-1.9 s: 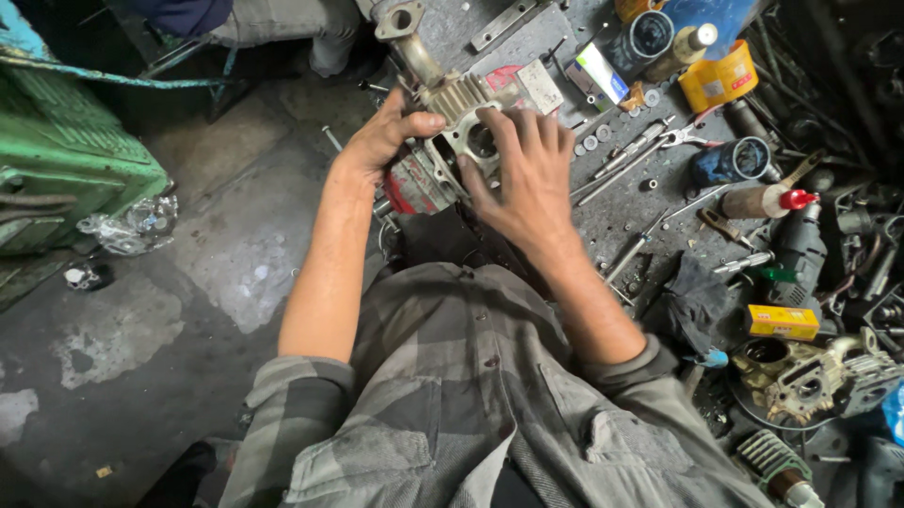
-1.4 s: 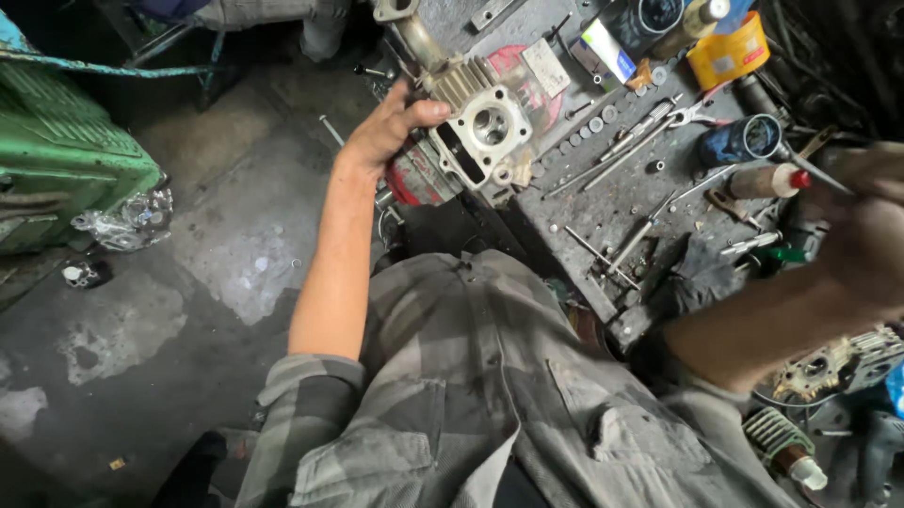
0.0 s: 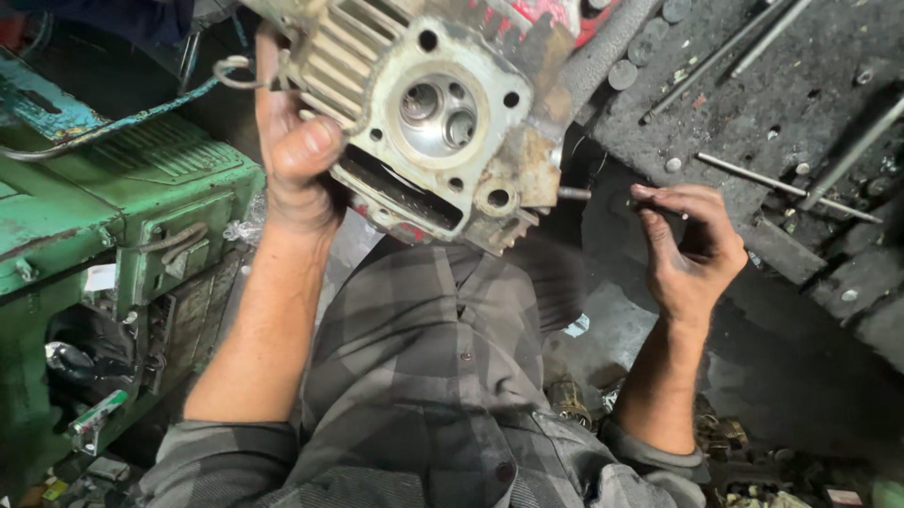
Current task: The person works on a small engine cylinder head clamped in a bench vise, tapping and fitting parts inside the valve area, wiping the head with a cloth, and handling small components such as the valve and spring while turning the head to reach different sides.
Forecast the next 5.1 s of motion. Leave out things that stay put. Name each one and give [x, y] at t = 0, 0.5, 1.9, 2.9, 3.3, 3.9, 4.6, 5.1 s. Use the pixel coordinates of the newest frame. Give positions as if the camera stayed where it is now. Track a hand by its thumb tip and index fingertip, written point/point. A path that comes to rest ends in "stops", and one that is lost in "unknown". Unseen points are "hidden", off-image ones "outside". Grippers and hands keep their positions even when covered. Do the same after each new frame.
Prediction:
small steel engine valve: [654, 207] [654, 221] [646, 168] [711, 50] [751, 52] [729, 74] [771, 66] outside
left hand: [325, 133]/outside [315, 137]/[317, 3] [347, 156]/[346, 5] [348, 169]/[344, 51] [369, 178]/[347, 50] [366, 154]/[357, 37] [328, 130]/[307, 0] [285, 118]/outside
right hand: [645, 207]/[662, 198] [652, 225]/[670, 218] [631, 179]/[643, 164] [721, 51]/[772, 36] [743, 48]/[801, 17] [709, 85]/[774, 46] [767, 78]/[810, 46] [891, 140]/outside

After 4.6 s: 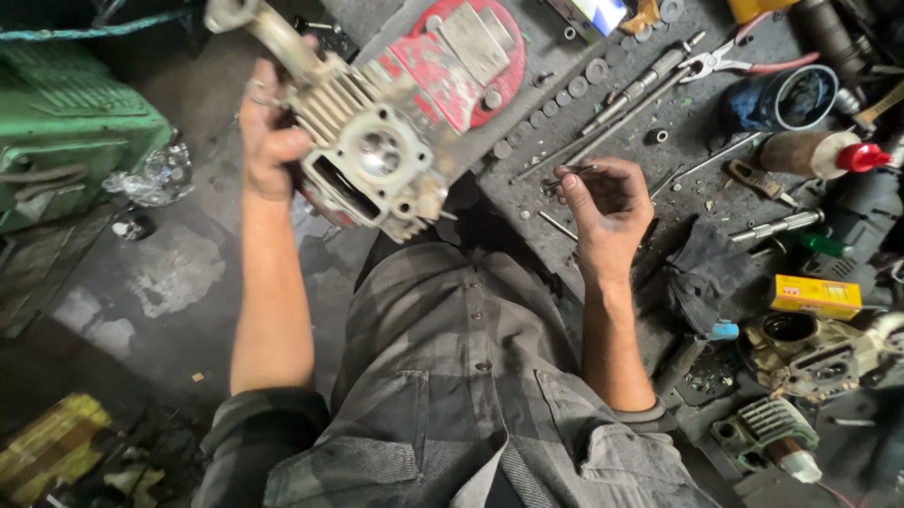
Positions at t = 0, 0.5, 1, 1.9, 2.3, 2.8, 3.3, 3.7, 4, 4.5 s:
small steel engine valve: [572, 172] [640, 228] [500, 309] [442, 308] [456, 294] [443, 291] [429, 300] [416, 308] [404, 298] [396, 280]
left hand: [298, 136]/[299, 39] [270, 120]/[277, 25] [255, 131]/[254, 36] [239, 131]/[256, 50] [250, 146]/[214, 71] [270, 154]/[231, 113] [266, 148]/[242, 113] [284, 134]/[247, 71] [307, 128]/[283, 70] [317, 136]/[301, 79]
right hand: [569, 178]/[590, 167] [631, 229]/[651, 220] [500, 297]/[504, 281] [437, 319]/[440, 302] [447, 294]/[450, 280] [432, 290]/[432, 273] [439, 318]/[440, 314] [428, 309]/[430, 295] [417, 311]/[422, 305] [394, 294]/[394, 268]

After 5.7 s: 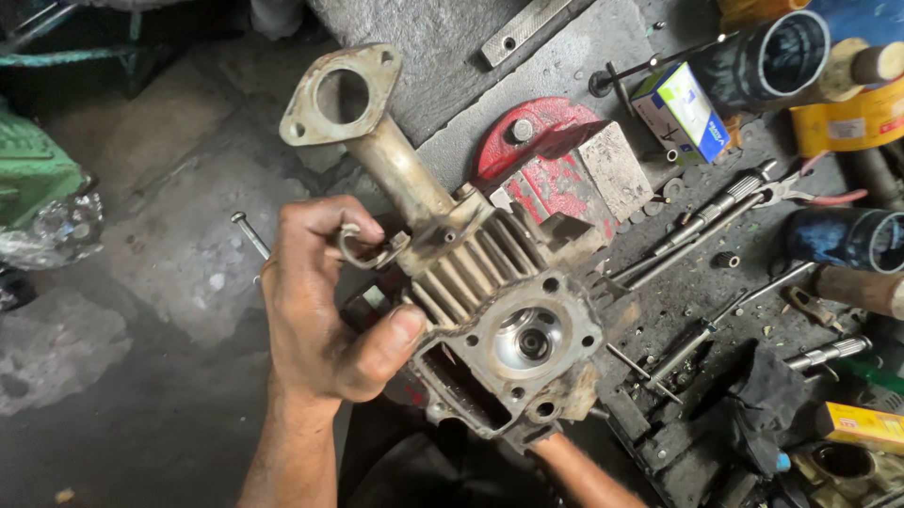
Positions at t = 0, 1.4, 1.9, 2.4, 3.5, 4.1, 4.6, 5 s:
small steel engine valve: hidden [653, 342] [661, 360] [625, 414] [626, 446] [618, 476] [544, 431] [567, 453]
light blue-green cloth: hidden hidden hidden hidden outside [635, 505] outside outside
left hand: [409, 313]/[359, 233] [350, 266]/[305, 199] [373, 340]/[311, 306] [333, 442]/[342, 409] [595, 473]/[599, 453] outside/[594, 484] [522, 462]/[528, 447] [546, 485]/[550, 478]
right hand: [465, 353]/[457, 332] [669, 335]/[636, 301] [679, 354]/[657, 312] [627, 396]/[623, 362] [670, 417]/[678, 394] [655, 501]/[645, 474] [759, 472]/[720, 438] outside

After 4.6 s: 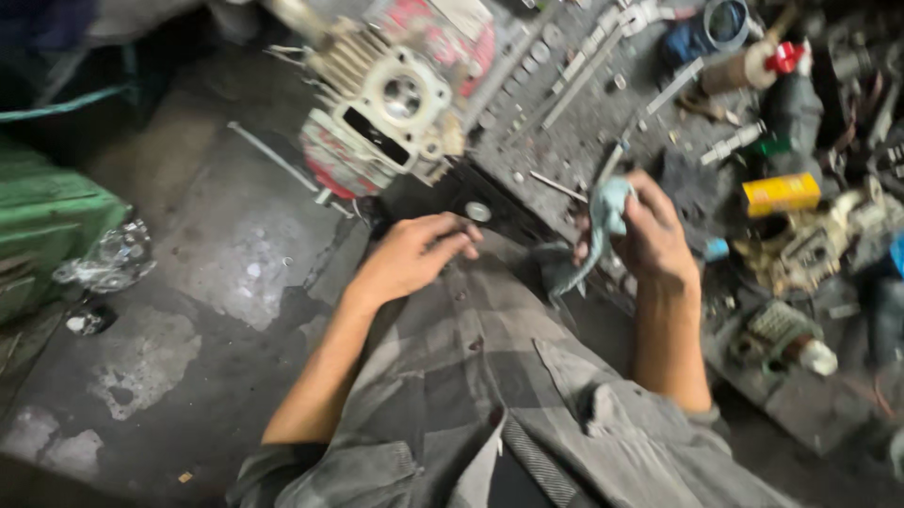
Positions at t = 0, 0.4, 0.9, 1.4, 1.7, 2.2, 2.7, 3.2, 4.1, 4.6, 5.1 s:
small steel engine valve: [476, 216] [494, 225] [503, 233] [393, 219] [348, 229] [330, 223] [342, 205] [334, 212] [346, 215] [365, 206] [303, 198]
light blue-green cloth: [602, 226] [699, 229] [578, 208] [556, 234] [435, 94] [401, 99] [485, 155] [533, 83] [501, 125] [395, 110] [503, 158]
left hand: [463, 237]/[471, 234] [480, 244]/[490, 249] [547, 272]/[526, 242] [439, 245]/[411, 252] [387, 241]/[366, 265] [368, 236]/[360, 259] [377, 222]/[366, 243] [372, 225]/[364, 248] [379, 233]/[354, 256] [393, 227]/[361, 246] [342, 227]/[314, 234]
right hand: [636, 205]/[614, 200] [751, 231]/[739, 180] [619, 202]/[625, 173] [553, 237]/[530, 208] [459, 139]/[440, 109] [458, 133]/[429, 100] [491, 100]/[442, 107] [458, 129]/[427, 91] [548, 88]/[511, 58] [471, 151]/[434, 99] [550, 188]/[541, 115]

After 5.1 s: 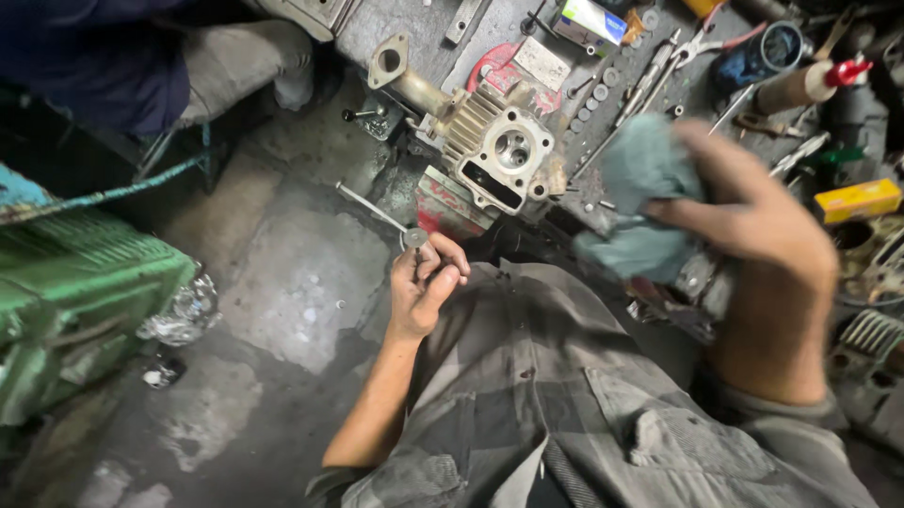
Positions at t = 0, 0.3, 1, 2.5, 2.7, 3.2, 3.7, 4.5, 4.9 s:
small steel engine valve: [415, 246] [391, 208] [459, 195] [622, 347] [625, 339] [599, 326] [562, 324] [560, 325] [578, 313]
light blue-green cloth: [646, 198] [697, 267] hidden hidden hidden hidden hidden hidden hidden
left hand: [452, 268]/[425, 277] [430, 235]/[401, 240] [464, 206]/[472, 219] [623, 363]/[603, 375] [627, 357]/[609, 367] [601, 343]/[586, 352] [564, 341]/[561, 349] [558, 343]/[551, 355] [571, 324]/[555, 334]
right hand: [657, 217]/[642, 153] [695, 270]/[697, 247] [561, 376]/[560, 361] [576, 345]/[570, 324] [572, 342]/[571, 332] [583, 374]/[567, 352] [574, 348]/[564, 326] [558, 348]/[560, 337] [598, 318]/[587, 290]

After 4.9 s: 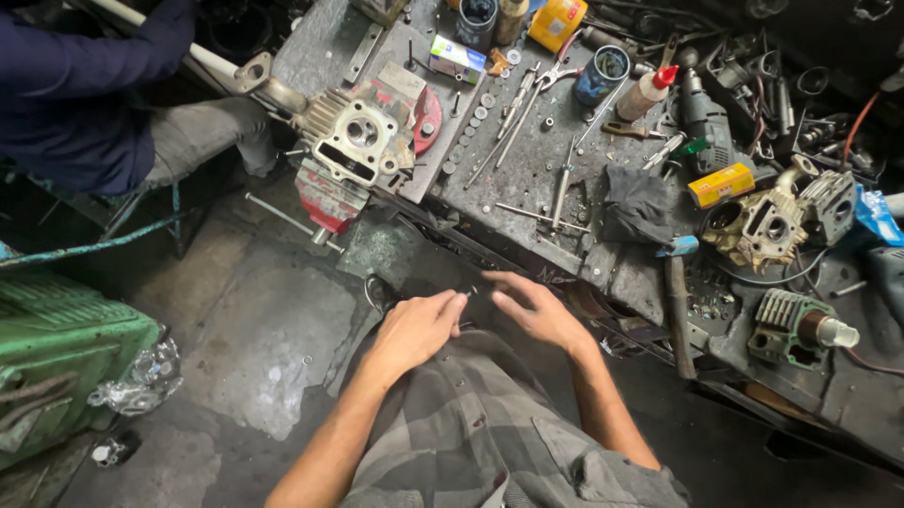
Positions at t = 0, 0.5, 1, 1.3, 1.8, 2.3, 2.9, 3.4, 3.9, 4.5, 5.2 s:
small steel engine valve: [468, 292] [438, 292] [427, 261] [502, 189] [446, 156] [382, 134] [376, 137] [365, 142] stops
left hand: [458, 299]/[452, 317] [426, 297]/[421, 316] [412, 274]/[417, 291] [350, 227]/[355, 231] [278, 169]/[282, 173] [317, 165]/[297, 150] [333, 159]/[318, 127] stops
right hand: [495, 301]/[486, 279] [446, 302]/[434, 279] [435, 265]/[429, 244] [514, 183]/[524, 164] [464, 163]/[483, 164] [396, 141]/[415, 139] [384, 150]/[394, 146] [368, 170]/[369, 146] [361, 172]/[372, 149] [370, 171]/[370, 151] [370, 168]/[373, 149]

